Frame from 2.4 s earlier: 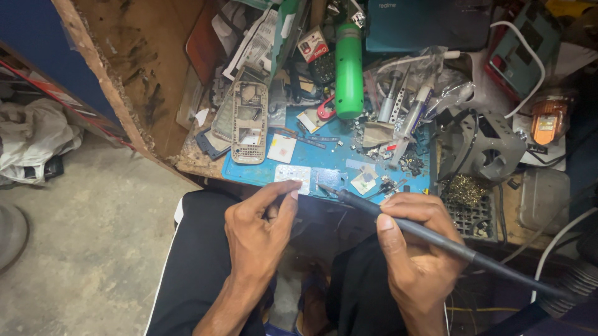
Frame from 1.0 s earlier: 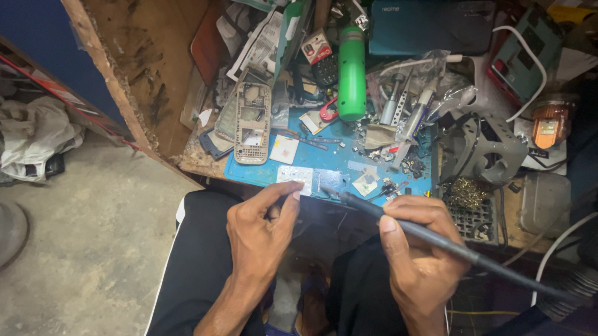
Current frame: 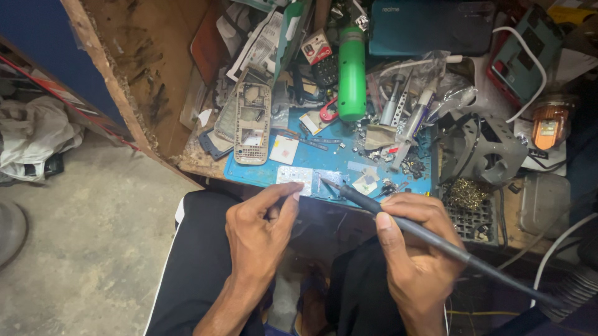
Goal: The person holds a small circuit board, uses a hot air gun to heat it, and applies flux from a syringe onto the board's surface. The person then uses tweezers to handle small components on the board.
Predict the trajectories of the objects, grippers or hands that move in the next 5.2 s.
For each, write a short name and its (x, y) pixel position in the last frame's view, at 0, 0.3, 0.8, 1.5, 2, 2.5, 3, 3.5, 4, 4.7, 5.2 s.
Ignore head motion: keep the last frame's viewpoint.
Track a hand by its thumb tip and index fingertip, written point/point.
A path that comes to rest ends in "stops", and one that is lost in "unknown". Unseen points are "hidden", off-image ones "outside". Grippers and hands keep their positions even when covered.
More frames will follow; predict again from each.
right hand: (380, 216)/(388, 209) (382, 216)/(389, 211) (382, 218)/(389, 212) (381, 217)/(389, 211) (381, 216)/(387, 210) (381, 223)/(389, 217) (381, 223)/(388, 219) (380, 223)/(388, 218) (383, 224)/(390, 221) (379, 220)/(385, 214) (377, 218)/(385, 212)

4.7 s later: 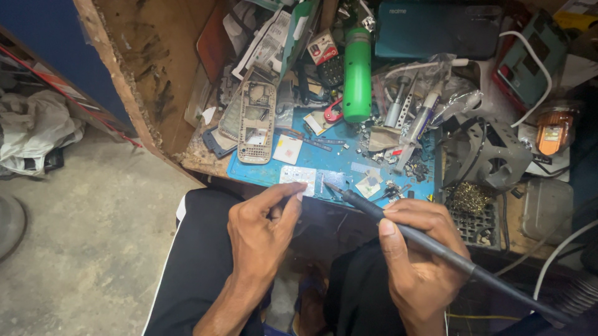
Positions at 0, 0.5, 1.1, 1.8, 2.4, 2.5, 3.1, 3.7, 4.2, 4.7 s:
black soldering iron: (439, 248) (436, 246) (436, 249) (441, 254) (441, 253) (445, 252) (529, 291) (567, 277) (546, 253) (522, 235)
left hand: (298, 198)/(301, 182) (297, 198)/(300, 181) (297, 198)/(300, 181) (298, 199)/(300, 182) (298, 199)/(300, 182) (298, 199)/(299, 181) (282, 191)/(284, 177) (264, 191)/(264, 173) (273, 192)/(267, 168) (279, 192)/(271, 162)
right hand: (384, 222)/(390, 216) (382, 219)/(390, 214) (383, 222)/(388, 216) (385, 226)/(392, 222) (385, 224)/(392, 219) (390, 223)/(399, 217) (509, 268)/(515, 266) (538, 243)/(552, 242) (522, 226)/(543, 215) (475, 258)/(510, 241)

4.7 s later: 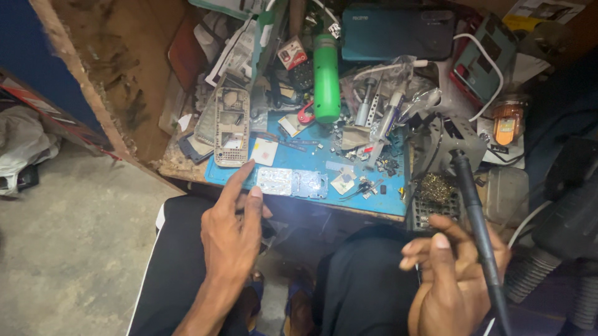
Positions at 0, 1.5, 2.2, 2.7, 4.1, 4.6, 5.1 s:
small beige cloth scrap: (356, 137) (355, 129) (348, 220) (337, 226) (327, 225) (336, 217) (319, 214)
left hand: (258, 190)/(249, 162) (272, 189)/(273, 175) (322, 221)/(332, 208) (321, 228)/(319, 222) (318, 222)/(320, 210) (255, 187)/(247, 170) (257, 191)/(257, 177)
right hand: (440, 242)/(471, 224) (357, 147)/(362, 135) (368, 215)/(364, 211) (353, 222)/(352, 207) (331, 228)/(328, 215) (342, 222)/(342, 213) (326, 220)/(325, 213)

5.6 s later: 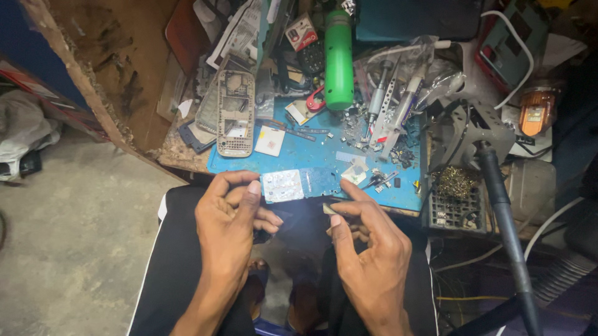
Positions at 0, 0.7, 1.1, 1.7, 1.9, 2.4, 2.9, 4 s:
small beige cloth scrap: (329, 209) (310, 191) (306, 192) (307, 191) (307, 190) (305, 184) (303, 175) (306, 188)
right hand: (338, 219)/(337, 210) (322, 202)/(317, 186) (324, 206)/(311, 185) (320, 207)/(309, 186) (320, 209)/(306, 184) (316, 205)/(303, 181) (320, 188)/(307, 169) (311, 198)/(314, 186)

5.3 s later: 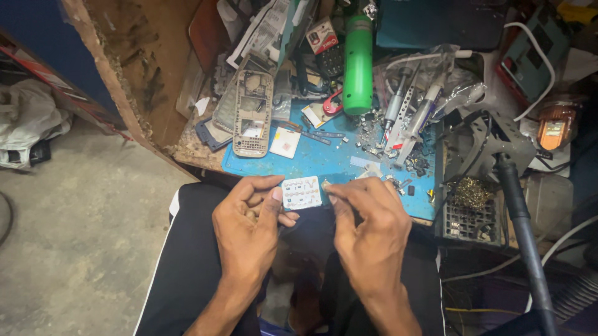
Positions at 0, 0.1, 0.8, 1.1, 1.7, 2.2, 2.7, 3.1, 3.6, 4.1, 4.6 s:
small beige cloth scrap: (326, 185) (332, 180) (330, 177) (326, 193) (327, 190) (330, 193) (343, 186) (330, 187) (341, 180) (338, 184) (336, 193)
right hand: (336, 197)/(333, 184) (343, 193)/(337, 179) (340, 190)/(335, 176) (337, 206)/(332, 192) (338, 206)/(333, 190) (346, 204)/(341, 193) (354, 197)/(355, 184) (342, 198)/(339, 183) (355, 190)/(350, 177) (355, 196)/(346, 182) (353, 205)/(342, 191)

